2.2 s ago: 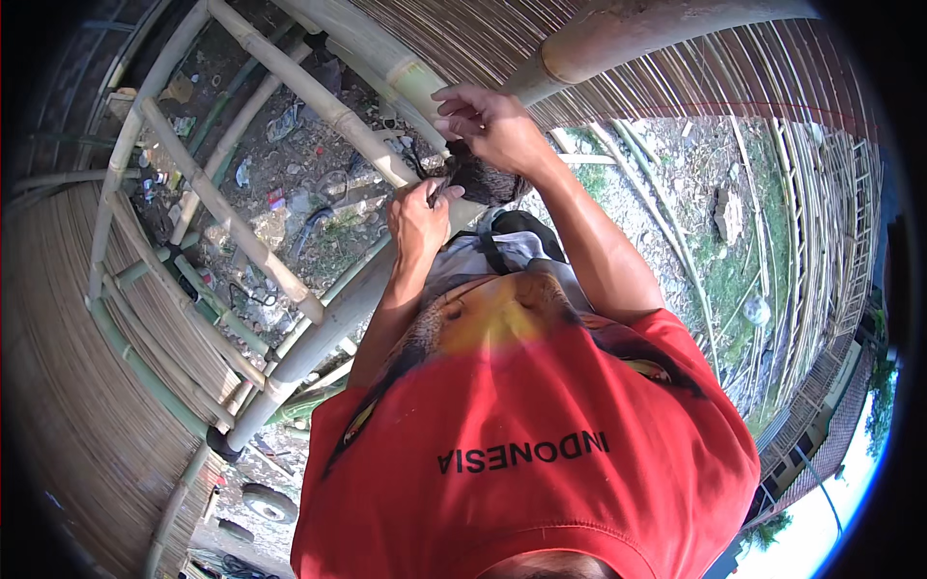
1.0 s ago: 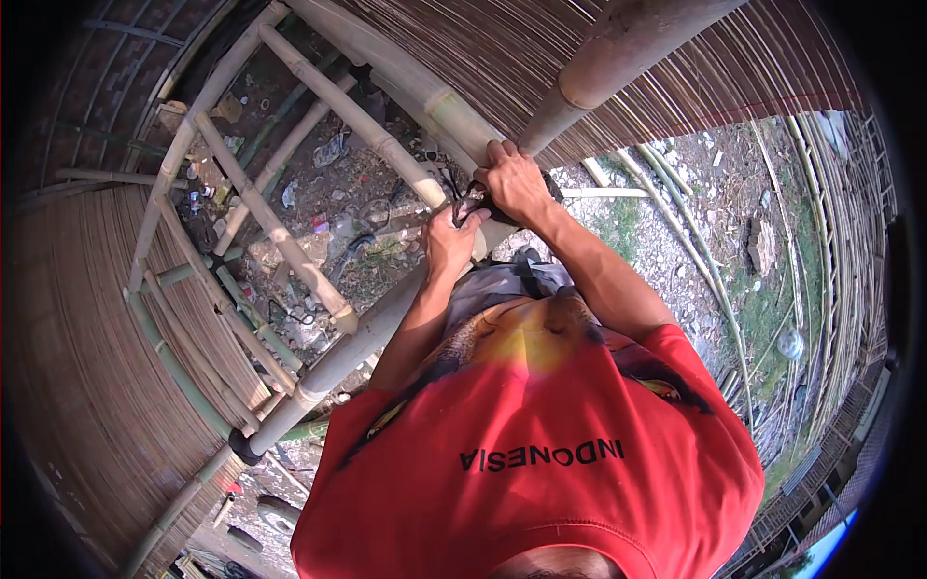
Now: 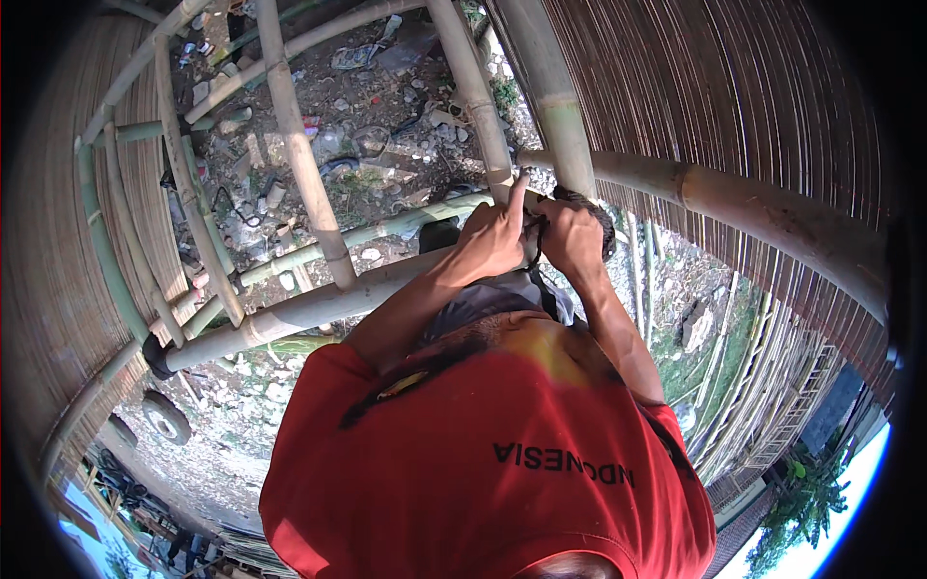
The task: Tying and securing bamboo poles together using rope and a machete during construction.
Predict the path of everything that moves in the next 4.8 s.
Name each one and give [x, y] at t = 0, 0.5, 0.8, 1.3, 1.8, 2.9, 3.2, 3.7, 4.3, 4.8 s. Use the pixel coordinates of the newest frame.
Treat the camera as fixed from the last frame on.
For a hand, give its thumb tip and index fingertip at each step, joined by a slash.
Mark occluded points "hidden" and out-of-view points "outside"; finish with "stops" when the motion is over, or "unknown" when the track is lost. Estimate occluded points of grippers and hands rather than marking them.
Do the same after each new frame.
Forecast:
machete with black handle: [352, 162] [352, 162] [352, 162] [352, 162] [352, 162] [352, 162] [352, 162] [337, 175] [359, 188] [364, 188]
loose length of black rope: hidden hidden hidden [472, 220] [472, 220] [472, 220] [472, 220] [472, 220] [479, 227] [495, 229]
left hand: [509, 235]/[519, 175] [516, 217]/[539, 187] [519, 215]/[542, 187] [476, 244]/[469, 217] [362, 396]/[351, 394] [387, 328]/[374, 338] [378, 332]/[367, 340] [387, 335]/[370, 336] [464, 232]/[465, 227] [474, 229]/[473, 216]
right hand: [549, 221]/[541, 206] [548, 228]/[540, 216] [551, 231]/[539, 215] [562, 228]/[536, 208] [544, 252]/[543, 234] [355, 171]/[358, 160] [348, 147]/[350, 126] [345, 188]/[353, 180] [370, 228]/[369, 222] [371, 229]/[373, 221]

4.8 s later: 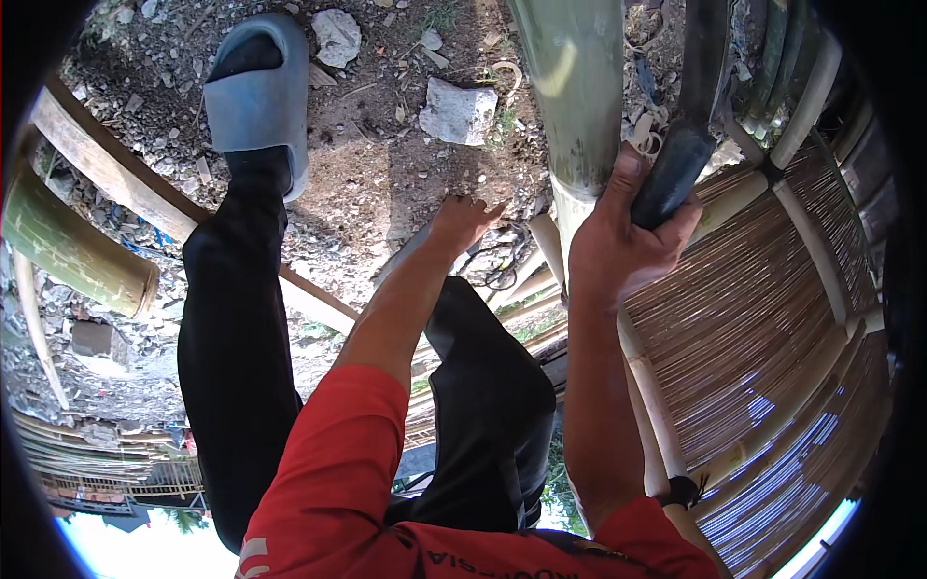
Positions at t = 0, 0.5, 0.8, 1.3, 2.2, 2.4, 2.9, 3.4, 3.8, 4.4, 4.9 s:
machete with black handle: [695, 101] [653, 70] [672, 109] outside outside [691, 565] [673, 562] [678, 550] [702, 522] [713, 514] [676, 543]
loose length of black rope: [495, 261] [386, 170] hidden hidden hidden hidden hidden hidden hidden hidden hidden
left hand: [476, 223]/[497, 210] [325, 137]/[324, 139] unknown
right hand: [615, 147]/[654, 172] [607, 140]/[640, 158] [566, 244]/[598, 255] outside outside/[615, 574] outside/[620, 578] outside/[616, 569] [648, 551]/[641, 543] [675, 516]/[671, 510] [671, 513]/[671, 507] [650, 559]/[633, 551]

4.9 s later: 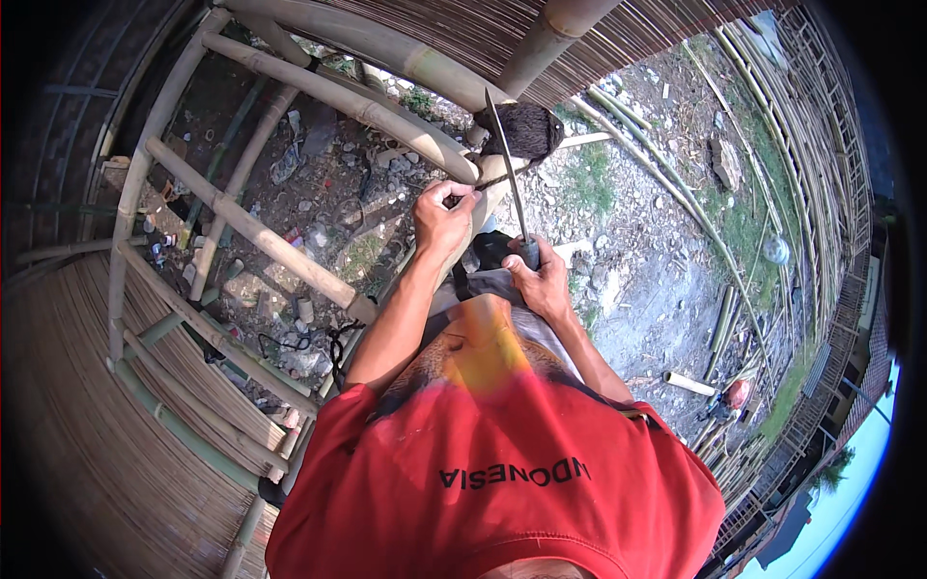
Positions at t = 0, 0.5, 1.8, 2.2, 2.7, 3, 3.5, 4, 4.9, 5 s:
machete with black handle: [511, 181] [485, 182] [381, 79] [383, 71] [394, 74] stops
loose length of black rope: [339, 352] [339, 352] [349, 356] [345, 371] [288, 312] [294, 309] [356, 293] [355, 310] [370, 298] [370, 301]
left hand: [476, 196]/[467, 195] [465, 195]/[460, 194] [365, 372]/[345, 392] [328, 391]/[306, 390] [262, 356]/[242, 341] [283, 328]/[255, 315] [388, 273]/[354, 239] [410, 216]/[408, 209] [496, 180]/[501, 175] [499, 180]/[500, 176]
right hand: [504, 251]/[514, 252] [502, 230]/[509, 250] [436, 83]/[422, 54] [446, 95]/[431, 43] [341, 311]/[308, 269] [332, 267]/[314, 231] [423, 242]/[435, 232] [510, 184]/[505, 161] [522, 162]/[515, 158] [522, 163]/[515, 159]

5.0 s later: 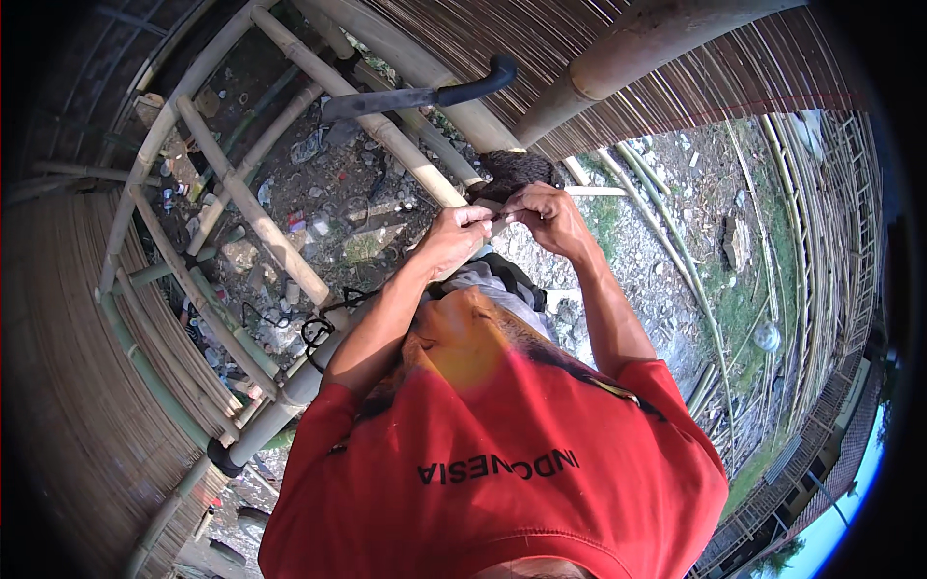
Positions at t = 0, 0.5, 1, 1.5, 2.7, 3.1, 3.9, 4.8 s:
machete with black handle: [417, 98] [417, 98] [417, 98] [417, 98] [359, 216] [340, 187] [354, 181] [146, 417]
loose length of black rope: [340, 311] [337, 301] [334, 306] [323, 314] [320, 327] [322, 328] [318, 339] [370, 314]
left hand: [490, 224]/[494, 219] [481, 209]/[488, 196] [491, 202]/[486, 194] [481, 203]/[484, 194] [501, 214]/[503, 199] [521, 225]/[527, 202] [398, 263]/[419, 250] [156, 421]/[162, 425]
right hand: [514, 215]/[508, 209] [512, 208]/[502, 197] [505, 201]/[502, 194] [505, 196]/[498, 186] [370, 227]/[373, 214] [347, 217]/[359, 198] [429, 294]/[419, 241] [531, 182]/[541, 167]

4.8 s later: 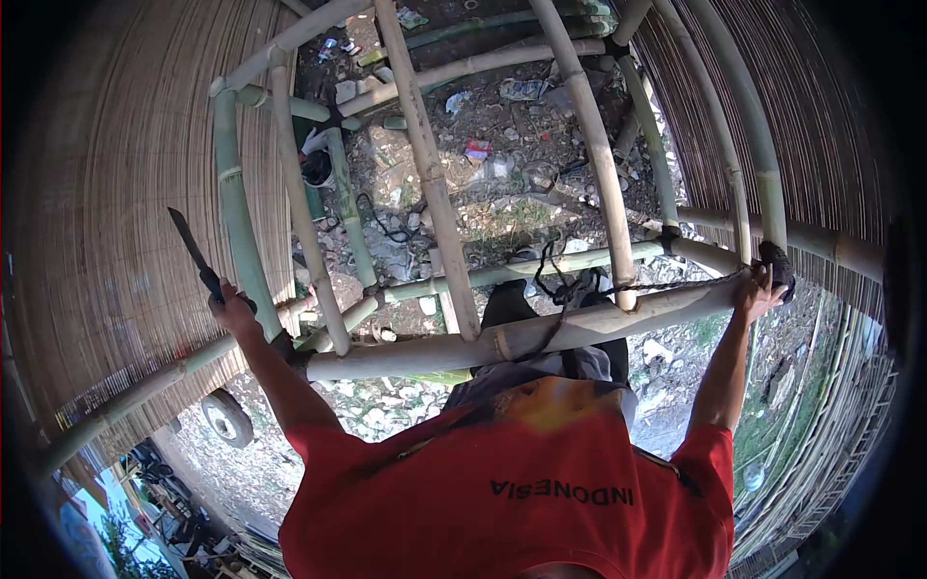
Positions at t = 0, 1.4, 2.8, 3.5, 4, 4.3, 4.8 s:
loose length of black rope: [562, 289] [603, 313] [683, 313] [686, 298] [703, 287] [702, 289] [711, 291]
left hand: [223, 278]/[227, 286] [190, 295]/[180, 299] [741, 273]/[752, 262] [744, 260]/[741, 256] [746, 269]/[743, 256] [742, 273]/[740, 263] [740, 276]/[744, 270]
right hand: [748, 267]/[759, 261] [768, 285]/[777, 287] [749, 304]/[779, 295] [760, 299]/[767, 291] [761, 292]/[765, 284] stops

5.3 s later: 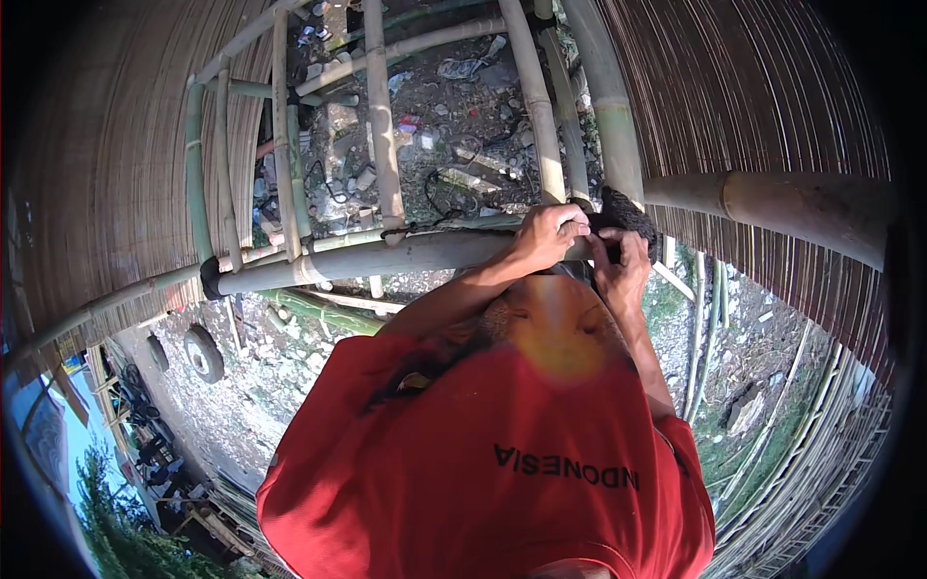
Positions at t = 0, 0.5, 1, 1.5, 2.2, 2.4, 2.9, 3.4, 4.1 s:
loose length of black rope: [432, 224] [444, 224] [456, 215] [450, 213] [464, 207] [451, 214] [479, 199] [475, 203] [457, 203]
left hand: [587, 229]/[585, 229] [590, 217]/[582, 223] [578, 216]/[573, 197] [576, 196]/[581, 191] [589, 181]/[591, 181] [575, 181]/[577, 181] [587, 182]/[589, 186] [586, 183]/[589, 177] [567, 171]/[569, 150]
right hand: [599, 241]/[605, 226] [602, 237]/[598, 226] [593, 250]/[589, 225] [597, 234]/[593, 222] [596, 230]/[596, 219] [595, 227]/[595, 220] [601, 222]/[599, 218] [597, 236]/[599, 214] [591, 229]/[591, 223]

